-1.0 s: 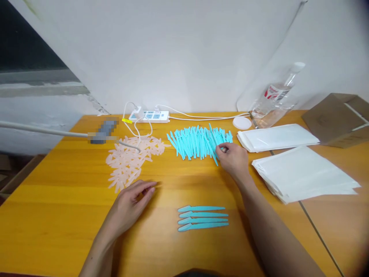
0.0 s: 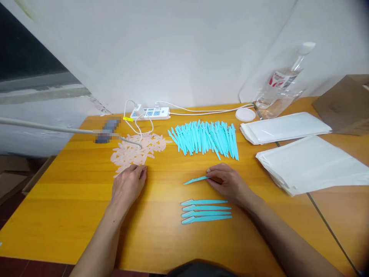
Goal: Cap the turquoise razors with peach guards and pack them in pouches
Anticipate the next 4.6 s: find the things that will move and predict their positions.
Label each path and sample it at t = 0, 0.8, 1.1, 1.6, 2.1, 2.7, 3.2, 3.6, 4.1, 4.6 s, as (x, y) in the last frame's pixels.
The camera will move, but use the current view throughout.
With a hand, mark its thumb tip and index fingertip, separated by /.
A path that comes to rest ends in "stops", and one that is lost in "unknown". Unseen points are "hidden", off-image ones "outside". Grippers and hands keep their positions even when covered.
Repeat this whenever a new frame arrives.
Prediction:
turquoise razor: (204, 178) (205, 185) (204, 176) (204, 175) (204, 198) stops
turquoise razor: hidden hidden hidden hidden hidden hidden (211, 155) (203, 173) (202, 174) (203, 192)
peach razor guard: hidden (140, 170) (176, 172) (186, 176) (186, 196) (187, 199) stops
peach razor guard: hidden hidden hidden hidden hidden hidden (136, 178) (175, 165) (186, 173) (188, 192)
left hand: (144, 171)/(145, 169) (141, 172)/(143, 169) (173, 171)/(171, 173) (183, 175)/(182, 177) (188, 197)/(192, 197) (144, 184)/(146, 179) (140, 185)/(139, 179) (174, 165)/(170, 165) (183, 172)/(180, 173) (189, 191)/(194, 190)
right hand: (209, 178)/(205, 177) (210, 185)/(207, 187) (209, 177)/(205, 177) (208, 177)/(204, 176) (210, 189)/(208, 191) (213, 149)/(216, 150) (215, 163)/(216, 164) (212, 174)/(212, 182) (209, 175)/(208, 182) (210, 189)/(217, 194)

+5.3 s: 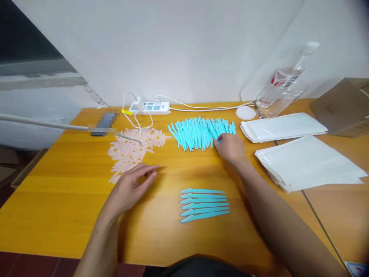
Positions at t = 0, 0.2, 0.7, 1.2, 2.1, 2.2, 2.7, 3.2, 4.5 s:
turquoise razor: hidden (216, 131) (195, 169) (199, 171) (201, 173) (202, 175) (202, 184) (201, 184) (201, 187)
peach razor guard: hidden hidden (127, 174) (158, 173) (182, 174) (185, 175) (186, 185) stops
left hand: (155, 176)/(159, 169) (132, 176)/(134, 170) (127, 177)/(127, 174) (159, 173)/(161, 170) (180, 174)/(177, 176) (183, 176)/(180, 179) (186, 192)/(189, 182) (185, 192)/(190, 184) (132, 182)/(132, 177)
right hand: (215, 139)/(217, 141) (219, 139)/(220, 140) (201, 172)/(198, 172) (203, 170)/(204, 179) (203, 168)/(213, 182) (204, 171)/(210, 182) (205, 189)/(205, 182) (206, 193)/(203, 184) (210, 136)/(211, 139)

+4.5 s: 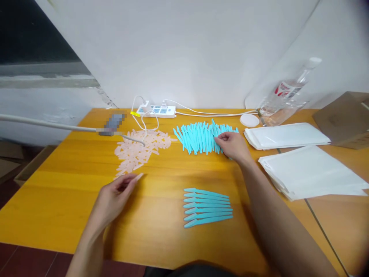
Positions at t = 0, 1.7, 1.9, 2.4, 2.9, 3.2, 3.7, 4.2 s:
turquoise razor: (216, 134) (205, 187) (205, 187) (205, 184) stops
peach razor guard: (139, 176) (190, 185) stops
left hand: (139, 181)/(139, 176) (190, 186)/(191, 186) (192, 193)/(195, 183) (192, 202)/(196, 176) (193, 207)/(198, 175) (191, 194)/(196, 176) (141, 172)/(140, 165) (125, 179)/(123, 174)

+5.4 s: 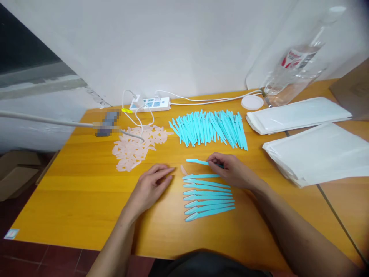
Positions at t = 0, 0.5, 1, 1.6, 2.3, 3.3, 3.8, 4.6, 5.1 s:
turquoise razor: (205, 163) (206, 163) (206, 164) (206, 166) (203, 173) (199, 174) stops
peach razor guard: (183, 170) (183, 162) (185, 163) (183, 163) (189, 172) (185, 174) (185, 175) (185, 175) hidden
white pouch: (315, 152) (315, 152) (315, 152) (315, 152) (315, 152) (315, 152) (315, 152) (310, 159) (311, 159)
left hand: (170, 177)/(176, 169) (178, 166)/(181, 164) (178, 168)/(182, 166) (177, 169)/(180, 167) (185, 176)/(187, 173) (187, 190)/(191, 170) (190, 200)/(193, 168) (185, 181)/(190, 164) (207, 194)/(213, 179)
right hand: (211, 164)/(211, 169) (211, 165)/(213, 169) (212, 165)/(214, 169) (210, 165)/(213, 171) (207, 171)/(205, 175) (204, 187)/(199, 174) (207, 191)/(197, 169) (310, 173)/(283, 144) (301, 166)/(284, 138)

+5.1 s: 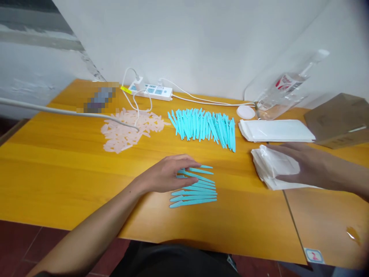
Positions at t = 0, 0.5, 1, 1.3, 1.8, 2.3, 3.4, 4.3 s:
turquoise razor: (196, 171) (196, 171) (196, 171) (196, 171) (195, 167) (193, 163) hidden hidden
turquoise razor: (201, 166) (202, 166) (204, 166) (195, 149) hidden hidden hidden hidden
white pouch: (283, 166) (241, 173) (244, 184) (240, 181) (220, 167) (221, 168) (215, 160) (212, 162)
left hand: (198, 181)/(204, 169) (230, 166)/(228, 156) (199, 164)/(201, 169) (199, 145)/(204, 135) (209, 164)/(213, 162) (193, 162)/(195, 165) (191, 172)/(193, 174) (201, 162)/(205, 163)
right hand: (275, 171)/(266, 146) (229, 185)/(236, 147) (233, 191)/(231, 167) (229, 190)/(228, 163) (212, 176)/(210, 156) (217, 178)/(212, 162) (210, 168)/(206, 146) (205, 171)/(201, 151)

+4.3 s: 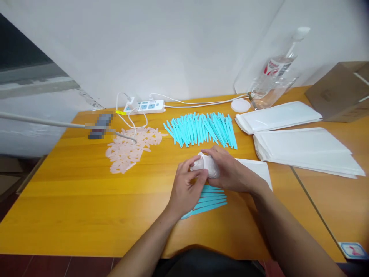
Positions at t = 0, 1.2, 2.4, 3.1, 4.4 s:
turquoise razor: (206, 191) (206, 191) (168, 158) hidden hidden
left hand: (201, 169)/(205, 169) (197, 167)/(188, 153) (173, 162)/(168, 160) (198, 190)/(200, 192) (187, 175)/(189, 177)
right hand: (207, 176)/(199, 157) (211, 176)/(200, 161) (210, 176)/(202, 161) (205, 179)/(198, 165) (207, 178)/(196, 147)

